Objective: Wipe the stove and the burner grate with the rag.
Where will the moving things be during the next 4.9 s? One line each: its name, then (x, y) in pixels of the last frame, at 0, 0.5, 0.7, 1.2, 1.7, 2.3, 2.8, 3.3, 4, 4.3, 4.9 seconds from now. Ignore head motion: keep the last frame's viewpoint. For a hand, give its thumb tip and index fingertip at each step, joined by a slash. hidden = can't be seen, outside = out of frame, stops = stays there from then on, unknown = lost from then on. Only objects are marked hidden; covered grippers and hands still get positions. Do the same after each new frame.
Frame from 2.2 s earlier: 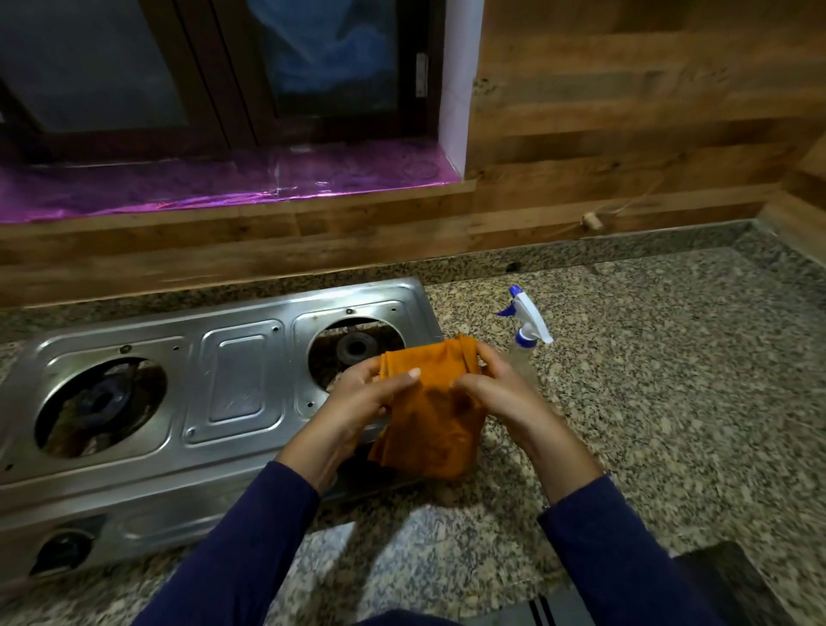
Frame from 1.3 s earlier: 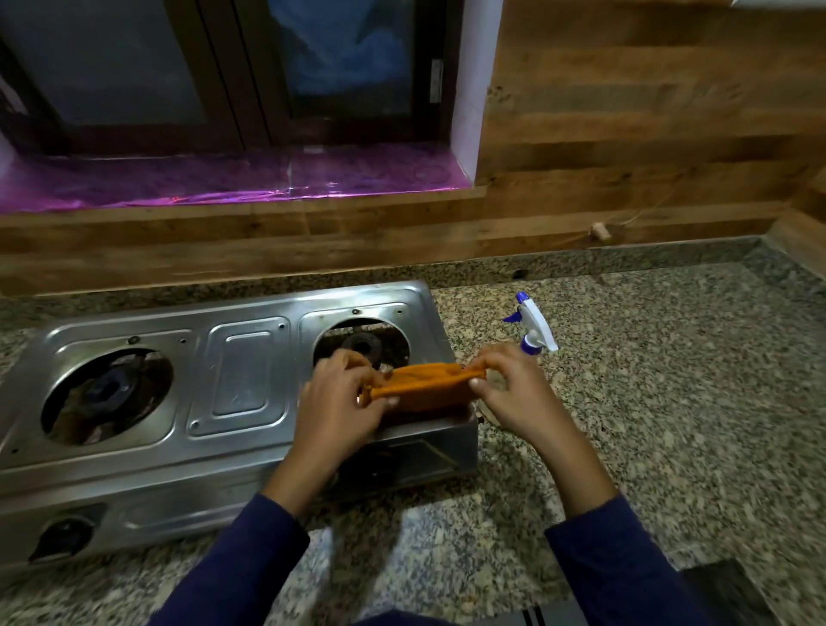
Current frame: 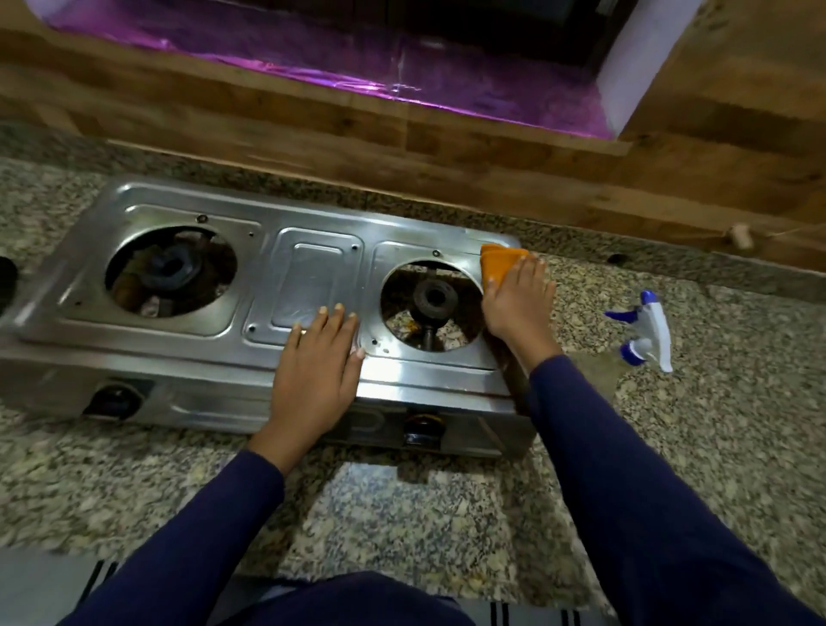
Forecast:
orange rag: (499, 265) (350, 231) (317, 291) (467, 346) (307, 265) (176, 173) (31, 250) (330, 317) (51, 259) (124, 186) (19, 307)
left hand: (359, 349)/(349, 322) (291, 346)/(289, 313) (268, 346)/(269, 323) (255, 353)/(267, 317) (52, 289)/(67, 260) (40, 281)/(55, 248) outside outside/(47, 239) outside/(10, 245) outside/(18, 258) outside
right hand: (494, 279)/(523, 257) (345, 253)/(359, 220) (320, 314)/(330, 277) (448, 362)/(488, 346) (286, 280)/(330, 261) (166, 185)/(196, 162) (11, 295)/(39, 253) (315, 344)/(349, 318) (38, 288)/(72, 246) (113, 205)/(145, 180) outside/(4, 314)

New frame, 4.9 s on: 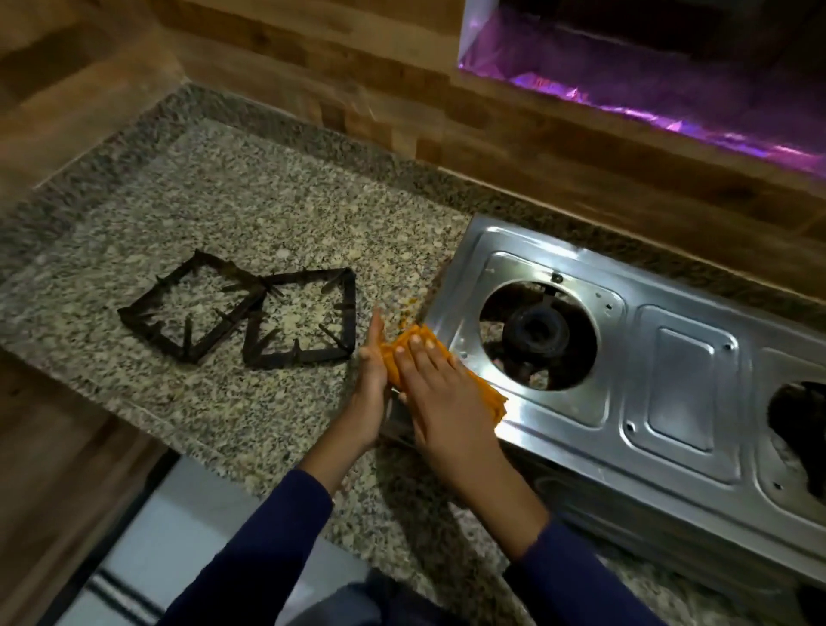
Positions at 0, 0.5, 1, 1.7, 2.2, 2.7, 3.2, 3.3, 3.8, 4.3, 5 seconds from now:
orange rag: (419, 351) (335, 389) (306, 343) (304, 325) (326, 326) (307, 315) (324, 331) (328, 335) (336, 357) (336, 360) (315, 316)
black square burner grate: (301, 318) (301, 318) (314, 324) (310, 326) (316, 332) (313, 332) (313, 331) (313, 332) (318, 339) (315, 340) (324, 305)
black square burner grate: (192, 306) (192, 306) (192, 306) (192, 306) (192, 306) (192, 306) (200, 303) (198, 302) (183, 296) (172, 295) (172, 295)
left hand: (378, 339)/(378, 309) (237, 350)/(247, 358) (252, 326)/(259, 347) (254, 331)/(259, 332) (254, 340)/(262, 335) (253, 341)/(230, 350) (251, 300)/(237, 295) (251, 300)/(236, 290) (239, 290)/(215, 303) (259, 312)/(231, 334) (236, 243)/(252, 268)
right hand: (407, 399)/(401, 351) (352, 408)/(335, 366) (305, 363)/(304, 358) (312, 358)/(312, 328) (339, 341)/(336, 324) (316, 304)/(332, 311) (324, 313)/(356, 312) (312, 322)/(353, 324) (332, 340)/(348, 346) (332, 343)/(345, 345) (376, 271)/(383, 284)

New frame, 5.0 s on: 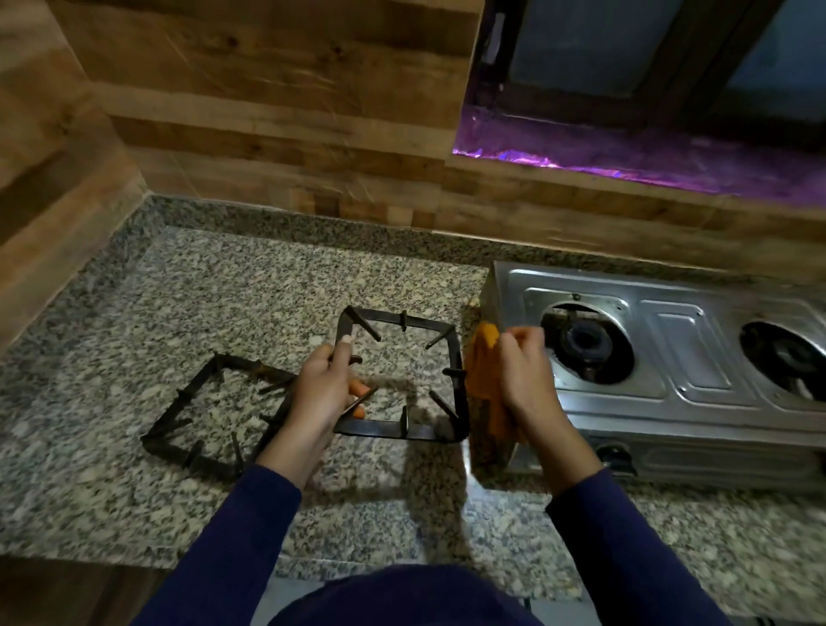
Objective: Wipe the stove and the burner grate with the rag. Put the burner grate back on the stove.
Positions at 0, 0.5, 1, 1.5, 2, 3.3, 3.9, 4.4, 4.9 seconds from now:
orange rag: (488, 374) (643, 359) outside outside outside outside outside outside outside
black square burner grate: (400, 374) (573, 376) (797, 394) outside outside (795, 359) stops
left hand: (346, 337)/(357, 356) (545, 323)/(537, 347) (796, 341)/(789, 368) outside (795, 347)/(797, 356) (791, 361)/(788, 341) (807, 386)/(801, 387) outside (723, 431)/(724, 415)
right hand: (502, 325)/(502, 334) (637, 314)/(632, 296) outside outside outside outside outside outside outside

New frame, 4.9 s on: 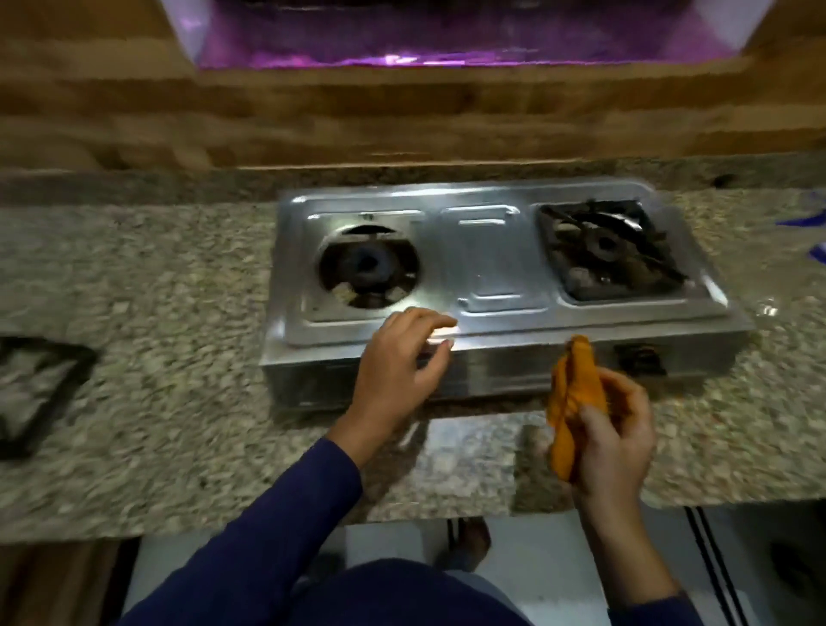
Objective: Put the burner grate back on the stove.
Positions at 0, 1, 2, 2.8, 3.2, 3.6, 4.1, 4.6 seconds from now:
orange rag: (574, 407) outside outside (522, 289) (669, 457) (666, 486) stops
black square burner grate: (36, 391) outside (76, 295) (489, 317) (508, 316) (517, 332) (419, 281) (368, 271)
left hand: (447, 341)/(451, 324) outside (5, 257)/(54, 288) (420, 237)/(437, 285) (438, 259)/(454, 298) (446, 279)/(465, 318) (331, 238)/(312, 209) (298, 228)/(305, 223)
right hand: (577, 400)/(593, 373) (5, 455)/outside (167, 209)/(161, 172) (503, 267)/(488, 238) (673, 414)/(676, 416) (624, 372)/(624, 353) (473, 301)/(470, 291) (411, 255)/(409, 259)

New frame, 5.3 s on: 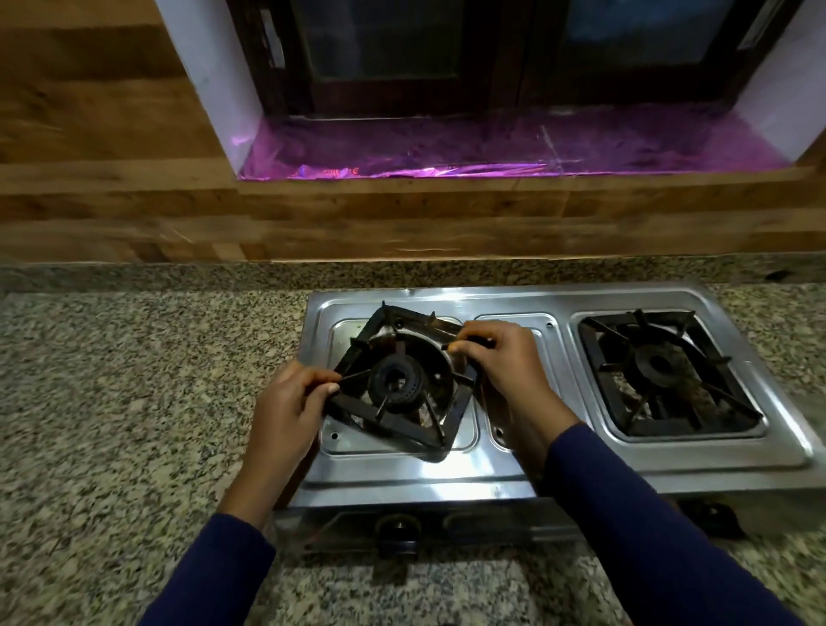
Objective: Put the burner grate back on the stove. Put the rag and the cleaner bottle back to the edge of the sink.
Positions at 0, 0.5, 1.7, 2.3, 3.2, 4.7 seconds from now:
black square burner grate: (403, 381) (400, 378) (379, 370) (379, 370) (379, 370) hidden
left hand: (330, 385)/(338, 378) (331, 420)/(338, 408) (565, 550)/(571, 527) (708, 612)/(687, 622) outside/(812, 524) outside
right hand: (451, 347)/(453, 346) (439, 334)/(436, 319) (657, 549)/(651, 537) outside outside unknown

